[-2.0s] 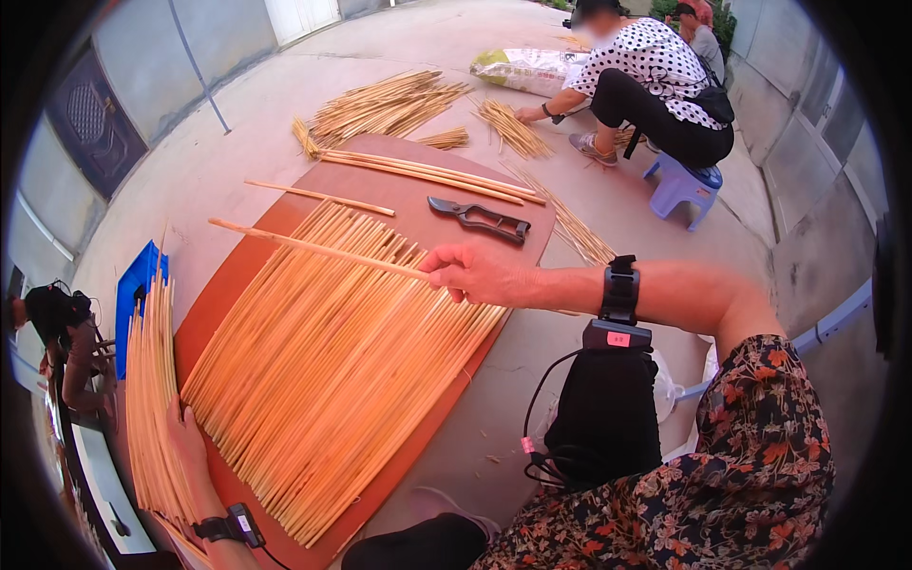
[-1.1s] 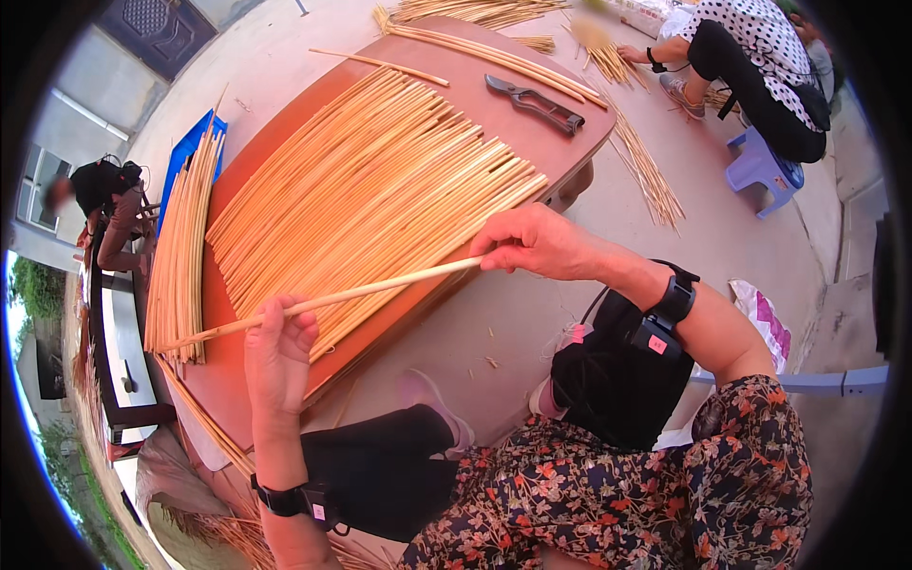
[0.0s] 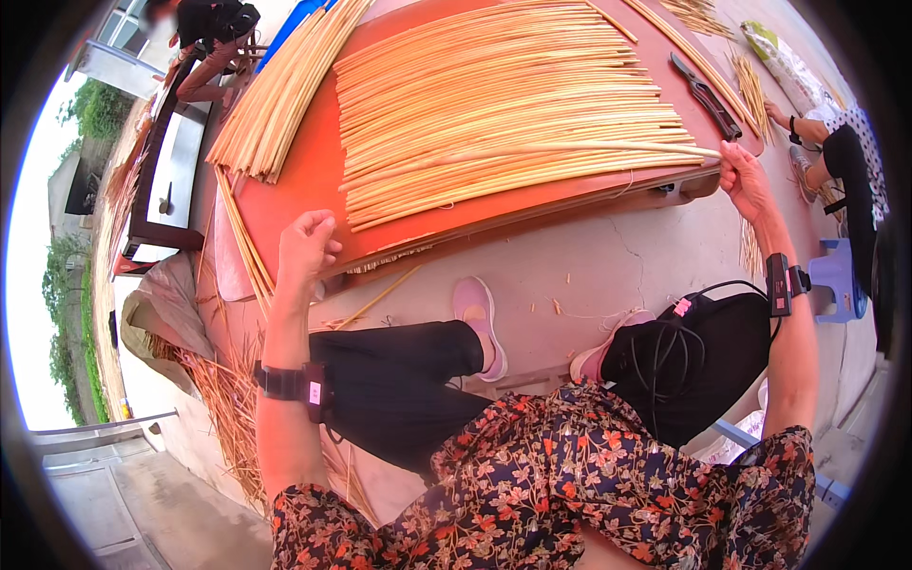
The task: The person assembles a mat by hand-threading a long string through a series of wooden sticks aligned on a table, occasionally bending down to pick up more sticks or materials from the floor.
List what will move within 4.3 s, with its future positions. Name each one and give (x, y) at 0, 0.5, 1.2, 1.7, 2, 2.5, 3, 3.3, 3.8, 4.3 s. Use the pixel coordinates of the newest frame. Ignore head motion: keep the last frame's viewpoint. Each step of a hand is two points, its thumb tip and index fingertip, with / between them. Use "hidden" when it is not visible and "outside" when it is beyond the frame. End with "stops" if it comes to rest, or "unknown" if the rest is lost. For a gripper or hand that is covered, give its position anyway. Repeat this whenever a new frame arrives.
long pale wooden stick: (534, 147) (527, 180) (527, 180) (540, 172) (549, 161) (562, 166) (560, 165) (566, 167) (529, 174) (454, 153)
left hand: (330, 219)/(332, 215) (337, 227)/(344, 224) (348, 240)/(344, 223) (351, 226)/(339, 206) (339, 227)/(325, 208) (341, 224)/(329, 205) (337, 225)/(327, 206) (344, 229)/(332, 209) (329, 221)/(314, 202) (258, 128)/(241, 119)
right hand: (724, 141)/(729, 154) (715, 145)/(722, 159) (703, 146)/(713, 164) (710, 149)/(718, 166) (702, 140)/(698, 145) (700, 156)/(701, 161) (696, 157)/(701, 160) (698, 159)/(705, 163) (708, 156)/(714, 162) (667, 255)/(667, 260)

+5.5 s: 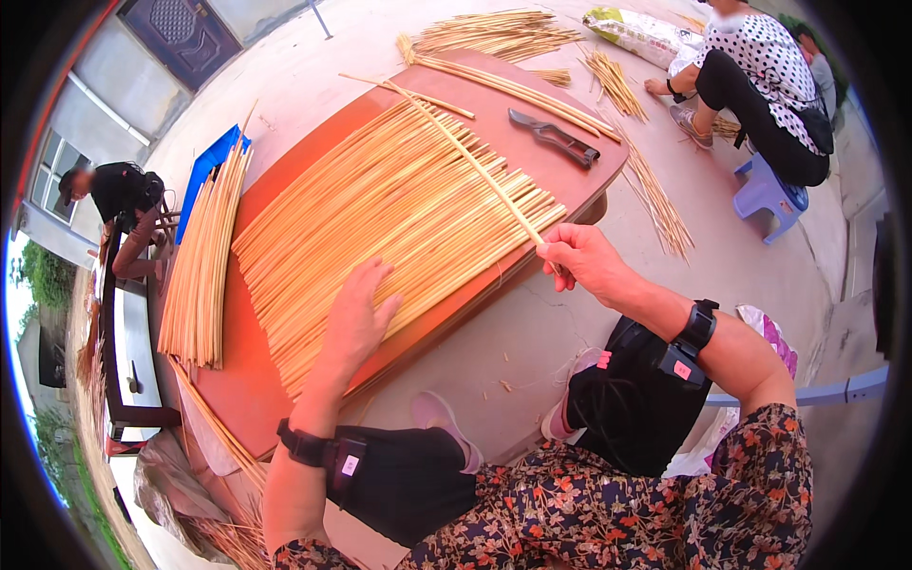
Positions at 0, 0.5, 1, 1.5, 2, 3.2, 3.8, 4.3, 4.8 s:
long pale wooden stick: (467, 154) (405, 193) (340, 264) (338, 243) (328, 264) (361, 202) (479, 153) (490, 150) (492, 152)
left hand: (398, 299)/(388, 267) (401, 302)/(386, 272) (362, 294)/(356, 271) (274, 241)/(253, 235) (283, 238)/(256, 232) (274, 294)/(250, 275) (446, 222)/(421, 186) (456, 180)/(431, 151) (440, 127)/(416, 107)
right hand: (541, 247)/(545, 257) (530, 279)/(537, 285) (474, 320)/(483, 325) (456, 312)/(467, 317) (432, 335)/(442, 339) (427, 299)/(433, 303) (550, 252)/(558, 255) (553, 242)/(561, 245) (553, 239)/(561, 243)

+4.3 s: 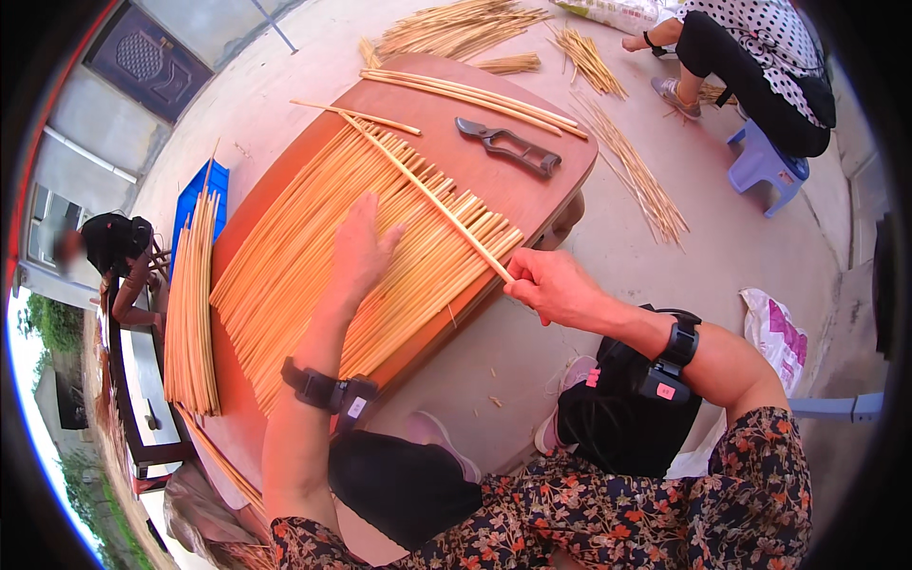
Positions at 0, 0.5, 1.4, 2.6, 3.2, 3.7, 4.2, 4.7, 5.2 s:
left hand: (398, 222)/(368, 191) (376, 159)/(350, 139) (363, 152)/(339, 134) (370, 148)/(362, 133) (369, 148)/(362, 135) (371, 147)/(364, 136) (373, 148)/(365, 135) (370, 150)/(361, 137) (368, 154)/(358, 138)
right hand: (509, 287)/(520, 288) (508, 284)/(519, 285) (506, 290)/(516, 284) (517, 285)/(524, 272) (511, 289)/(515, 273) (528, 281)/(534, 265) (528, 282)/(528, 259) (521, 291)/(498, 252) (516, 295)/(496, 255)

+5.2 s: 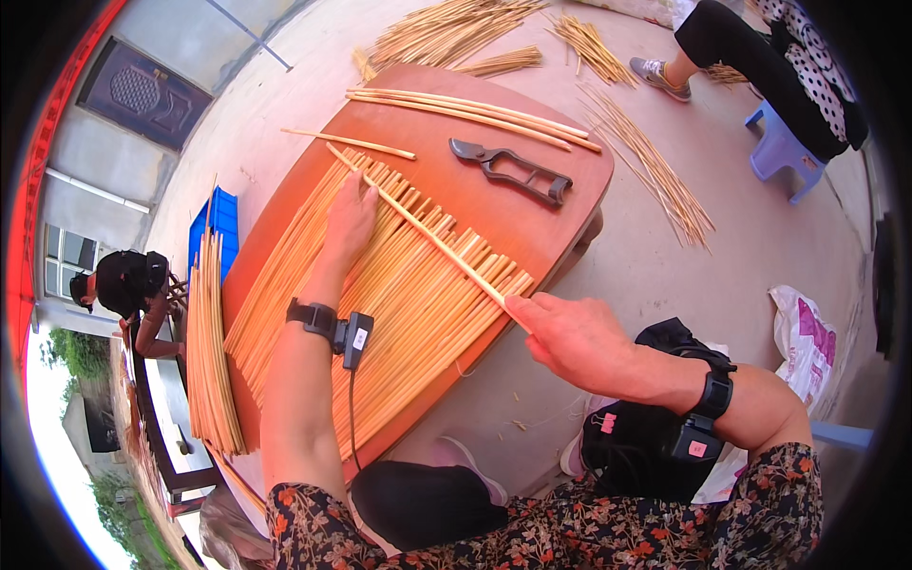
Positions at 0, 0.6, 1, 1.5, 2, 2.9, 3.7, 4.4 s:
long pale wooden stick: (418, 225) (420, 221) (423, 219) (432, 221) (433, 229) (447, 225) (433, 218) (458, 229)
left hand: (376, 188)/(365, 170) (378, 187)/(360, 169) (381, 185)/(364, 168) (387, 185)/(372, 180) (407, 206)/(370, 168) unknown
right hand: (537, 338)/(515, 299) (536, 333)/(526, 309) (537, 328)/(525, 304) (539, 322)/(515, 290) (536, 317)/(520, 288) (548, 316)/(558, 304) (544, 328)/(556, 316) (607, 225)/(613, 236)

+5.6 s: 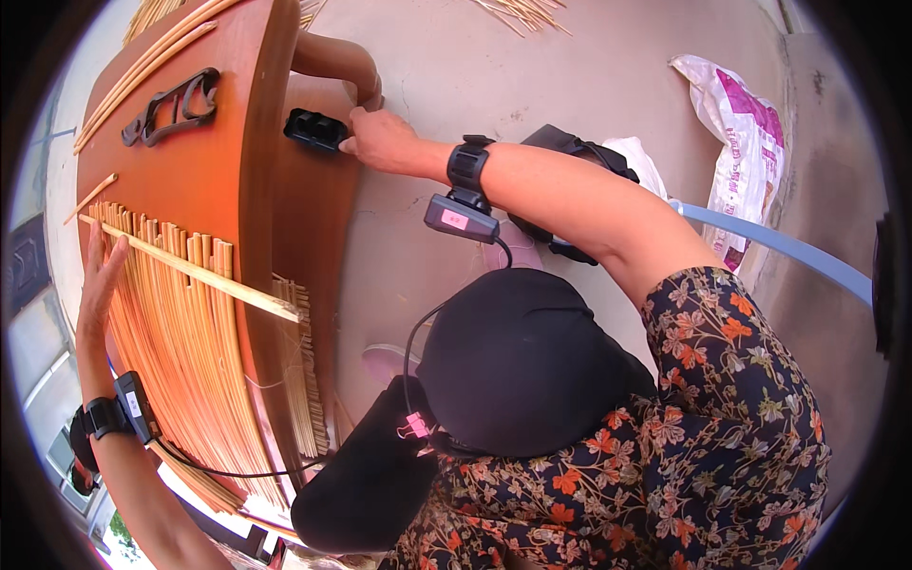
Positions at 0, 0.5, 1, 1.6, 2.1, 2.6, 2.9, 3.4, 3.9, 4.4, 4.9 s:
long pale wooden stick: (182, 265) (168, 287) (180, 273) (178, 266) (176, 262) (168, 264) (170, 264) (174, 271) (161, 279) (170, 281) (163, 333)
right hand: (348, 149)/(361, 136) (356, 147)/(359, 150) (357, 136)/(360, 140) (494, 235)/(483, 224) (482, 243)/(468, 219) (485, 245)/(468, 215) (497, 265)/(475, 251) (499, 274)/(481, 263) (497, 271)/(483, 260) (498, 272)/(485, 264) (533, 321)/(504, 304)

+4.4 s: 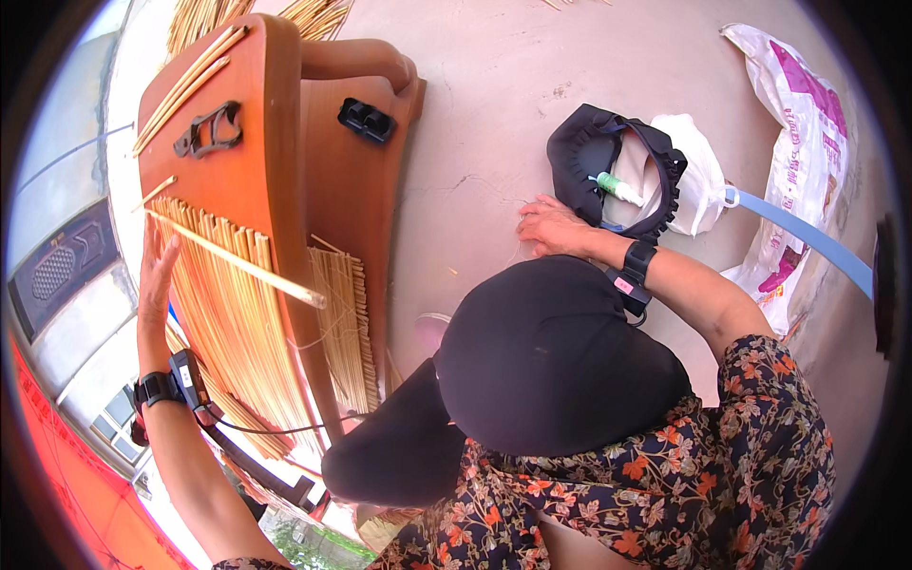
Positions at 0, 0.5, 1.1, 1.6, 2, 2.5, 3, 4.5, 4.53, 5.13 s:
long pale wooden stick: (231, 258) (226, 308) stops
dark-framed eyeglasses: hidden hidden hidden hidden (437, 528) (437, 528) (456, 408) hidden hidden hidden
left hand: (177, 233)/(155, 210) (214, 466)/(191, 443) (262, 530)/(256, 520) (375, 540)/(381, 525) (397, 536)/(376, 519) (432, 518)/(394, 517) (467, 409)/(469, 414) (368, 413)/(366, 415) (370, 412)/(369, 413) (470, 415)/(477, 416)
right hand: (539, 251)/(527, 242) (543, 305)/(520, 286) (315, 406)/(317, 379) (438, 491)/(424, 468) (452, 503)/(469, 482) (467, 435)/(491, 414) (476, 444)/(503, 424) (458, 407)/(488, 391) (459, 408)/(490, 393) (451, 407)/(485, 385)

